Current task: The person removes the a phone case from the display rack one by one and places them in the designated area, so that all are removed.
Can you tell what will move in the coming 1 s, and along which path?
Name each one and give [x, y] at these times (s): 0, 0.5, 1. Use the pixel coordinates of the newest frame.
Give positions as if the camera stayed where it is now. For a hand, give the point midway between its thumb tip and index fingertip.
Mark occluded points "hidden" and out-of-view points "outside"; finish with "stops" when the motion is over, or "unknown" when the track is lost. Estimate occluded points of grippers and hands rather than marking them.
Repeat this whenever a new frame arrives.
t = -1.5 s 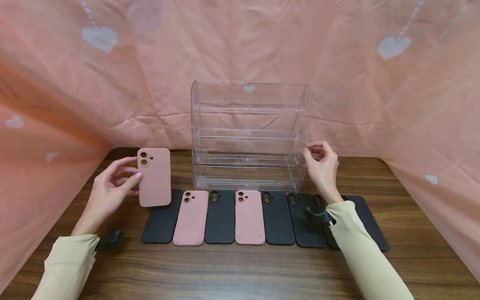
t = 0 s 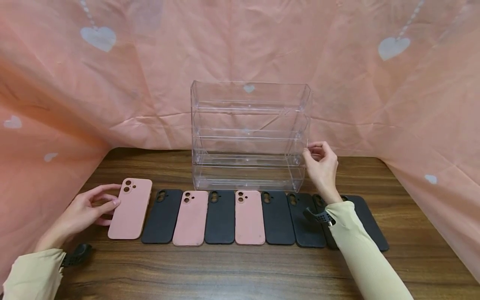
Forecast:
left hand: [126, 194] [131, 201] [133, 203]

